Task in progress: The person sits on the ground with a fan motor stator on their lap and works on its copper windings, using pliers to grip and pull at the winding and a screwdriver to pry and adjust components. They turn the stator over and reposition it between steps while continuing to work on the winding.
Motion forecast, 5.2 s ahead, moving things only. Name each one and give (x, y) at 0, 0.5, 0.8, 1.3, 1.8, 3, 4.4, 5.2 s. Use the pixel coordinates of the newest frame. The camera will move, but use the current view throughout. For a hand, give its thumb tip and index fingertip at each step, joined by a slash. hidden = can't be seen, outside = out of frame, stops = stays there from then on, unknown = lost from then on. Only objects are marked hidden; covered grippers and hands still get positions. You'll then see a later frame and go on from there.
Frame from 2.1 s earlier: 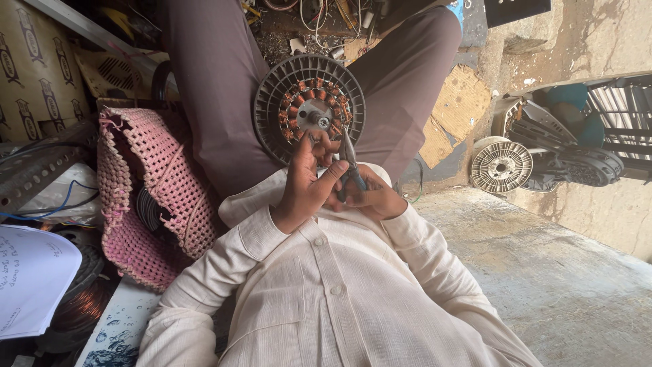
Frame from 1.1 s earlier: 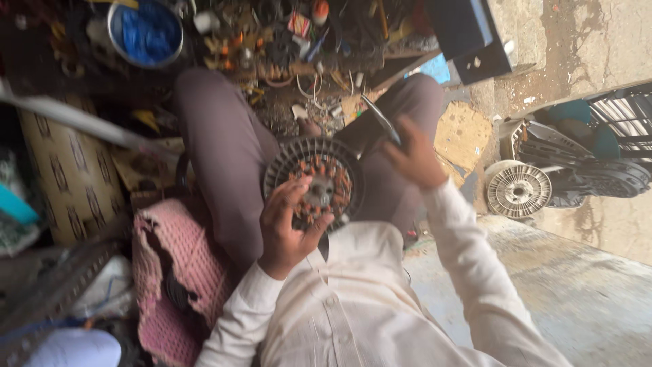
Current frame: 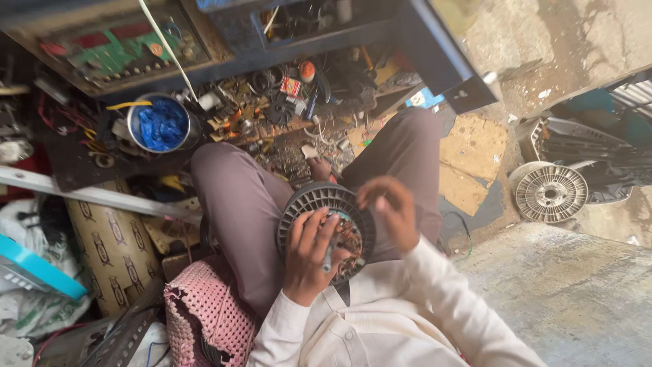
copper-wound fan motor stator: (331, 243) (341, 248) (341, 231) (327, 241) (334, 242) (208, 299) (308, 258) (334, 246)
black ribbed plastic spool: (325, 228) (325, 228) (325, 228) (325, 228) (325, 228) (314, 167) (330, 230) (330, 230)
left hand: (350, 250)/(334, 214) (320, 264)/(317, 217) (267, 283)/(254, 230) (267, 252)/(271, 213) (351, 271)/(341, 216) (255, 335)/(167, 267) (322, 297)/(300, 239) (350, 276)/(328, 219)
right hand: (376, 202)/(365, 188) (359, 265)/(325, 197) (348, 271)/(318, 210) (329, 276)/(304, 233) (379, 210)/(375, 191) (339, 189)/(348, 184) (366, 196)/(362, 188) (427, 175)/(429, 177)

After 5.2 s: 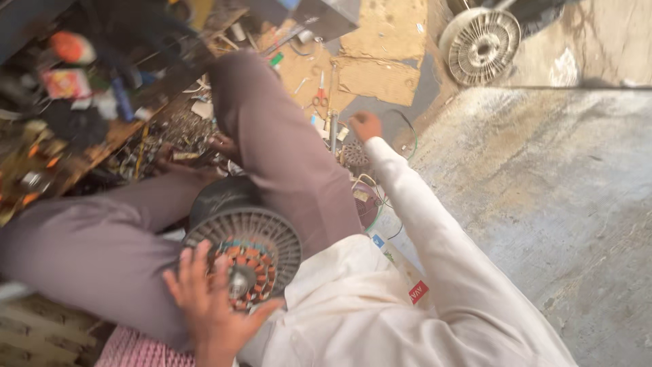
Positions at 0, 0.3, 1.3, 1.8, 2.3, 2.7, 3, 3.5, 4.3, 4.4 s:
copper-wound fan motor stator: (241, 275) (236, 281) (239, 313) (234, 317) (230, 268) (222, 251) (216, 251) (217, 245) stops
green-handled screwdriver with yellow sleeve: hidden (293, 94) (293, 94) (297, 86) (326, 101) (347, 103) (329, 226) (340, 240) (339, 206) (338, 204)
left hand: (275, 293)/(220, 251) (225, 294)/(193, 258) (193, 295)/(188, 280) (195, 306)/(187, 288) (206, 261)/(200, 230) (192, 232)/(188, 210) (197, 230)/(196, 216) (193, 229)/(195, 210) (204, 232)/(191, 208) (213, 233)/(197, 207)
right hand: (337, 104)/(341, 103) (315, 117)/(317, 110) (281, 102)/(283, 90) (286, 92)/(292, 79) (340, 114)/(331, 104) (390, 153)/(393, 132) (376, 260)/(391, 235) (373, 279)/(391, 266) (371, 234)/(355, 222) (366, 234)/(347, 217)

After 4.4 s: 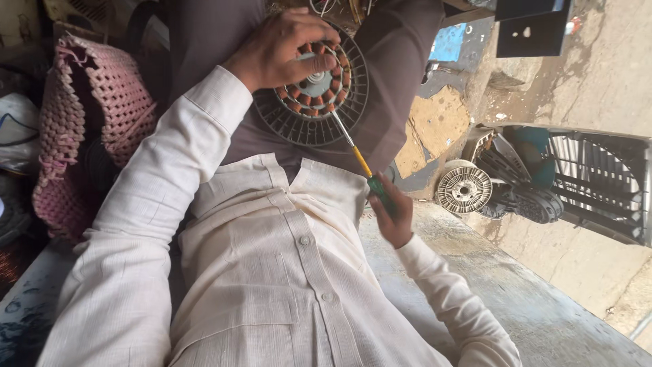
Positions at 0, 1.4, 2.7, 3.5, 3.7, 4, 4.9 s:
green-handled screwdriver with yellow sleeve: (364, 165) (352, 161) (363, 154) (382, 163) (377, 159) (365, 129) (389, 134)
left hand: (336, 68)/(332, 45) (334, 77)/(332, 52) (317, 119)/(334, 46) (327, 121)/(338, 47) (327, 121)/(336, 47) (327, 118)/(336, 45) (330, 112)/(338, 44)
right hand: (372, 198)/(377, 173) (359, 190)/(361, 164) (373, 187)/(374, 158) (485, 251)/(469, 233) (454, 226)/(431, 221) (416, 165)/(383, 170) (319, 120)/(331, 119)

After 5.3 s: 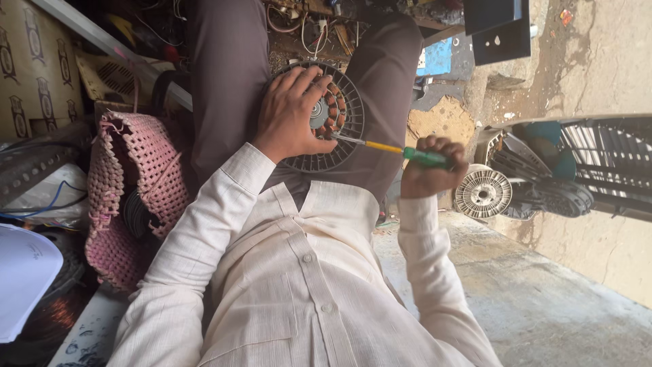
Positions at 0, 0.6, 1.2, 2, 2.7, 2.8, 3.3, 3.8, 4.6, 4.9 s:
copper-wound fan motor stator: (315, 109) (316, 113) (314, 112) (312, 111) (318, 117) (315, 118) (314, 123) (311, 129) stops
green-handled screwdriver with yellow sleeve: (393, 150) (365, 177) (374, 159) (337, 159) (416, 165) (414, 166) (416, 159) (402, 154) stops
left hand: (332, 139)/(329, 78) (327, 154)/(330, 82) (337, 141)/(328, 85) (333, 134)/(325, 83) (338, 156)/(323, 79) (324, 166)/(332, 82) (337, 149)/(312, 78) (333, 162)/(333, 96) (328, 158)/(330, 103) (328, 156)/(330, 103)
right hand: (461, 152)/(450, 154) (378, 206)/(384, 188) (461, 183)/(442, 177) (328, 205)/(342, 213) (523, 172)/(508, 181) (513, 169)/(499, 181) (509, 165)/(493, 173) (492, 148)/(477, 158) (490, 159)/(476, 160) (488, 167)/(484, 158)

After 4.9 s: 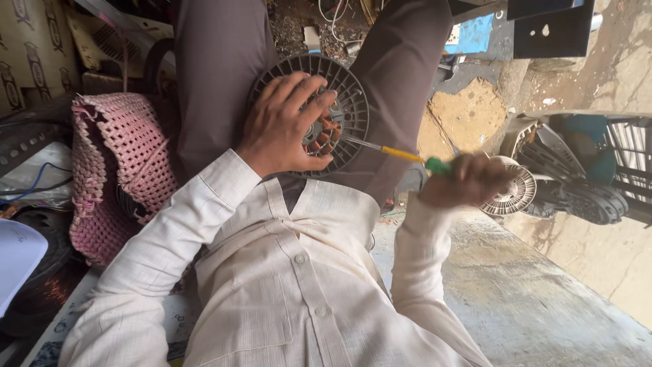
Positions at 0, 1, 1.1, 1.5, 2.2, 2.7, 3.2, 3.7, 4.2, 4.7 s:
copper-wound fan motor stator: (308, 124) (306, 126) (307, 126) (307, 126) (308, 127) (308, 128) (300, 129) (302, 118) (299, 107) (314, 112)
green-handled screwdriver with yellow sleeve: (410, 156) (407, 135) (411, 146) (402, 136) (399, 139) (377, 162) (359, 177) (351, 163) (347, 141) (381, 154)
left hand: (326, 154)/(331, 96) (327, 151)/(329, 98) (328, 154)/(330, 99) (329, 155)/(330, 98) (329, 156)/(331, 95) (328, 159)/(333, 96) (322, 160)/(325, 98) (323, 149)/(315, 82) (321, 143)/(302, 65) (336, 148)/(337, 82)
right hand: (509, 178)/(506, 168) (495, 115)/(476, 123) (507, 143)/(497, 146) (468, 113)/(457, 119) (411, 150)/(419, 145) (395, 180)/(403, 185) (395, 197)/(385, 216) (397, 180)/(398, 197) (395, 164)/(388, 170) (399, 192)/(410, 169)

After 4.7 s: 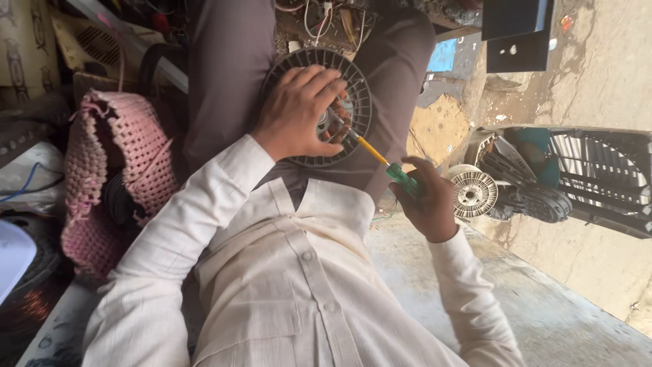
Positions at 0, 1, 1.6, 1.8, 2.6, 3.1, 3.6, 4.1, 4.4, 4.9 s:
copper-wound fan motor stator: (319, 114) (321, 117) (322, 102) (322, 103) (322, 104) (322, 103) (324, 105) (325, 106) (324, 102) (322, 96)
green-handled screwdriver with yellow sleeve: (377, 155) (389, 120) (398, 99) (427, 130) (412, 139) (408, 153) (395, 161) (376, 163) (379, 151) (389, 135)
left hand: (338, 148)/(342, 87) (342, 136)/(327, 82) (345, 121)/(335, 68) (345, 136)/(337, 71) (330, 135)/(337, 71) (330, 135)/(338, 71) (328, 135)/(340, 71) (329, 136)/(340, 68) (331, 133)/(340, 59) (332, 132)/(333, 57)
right hand: (394, 189)/(404, 168) (523, 85)/(503, 77) (517, 54)/(495, 60) (522, 119)/(499, 134) (512, 147)/(485, 155) (484, 182)/(468, 168) (413, 185)/(417, 170) (404, 178)/(397, 194) (395, 174)/(400, 172) (416, 160)/(413, 140)

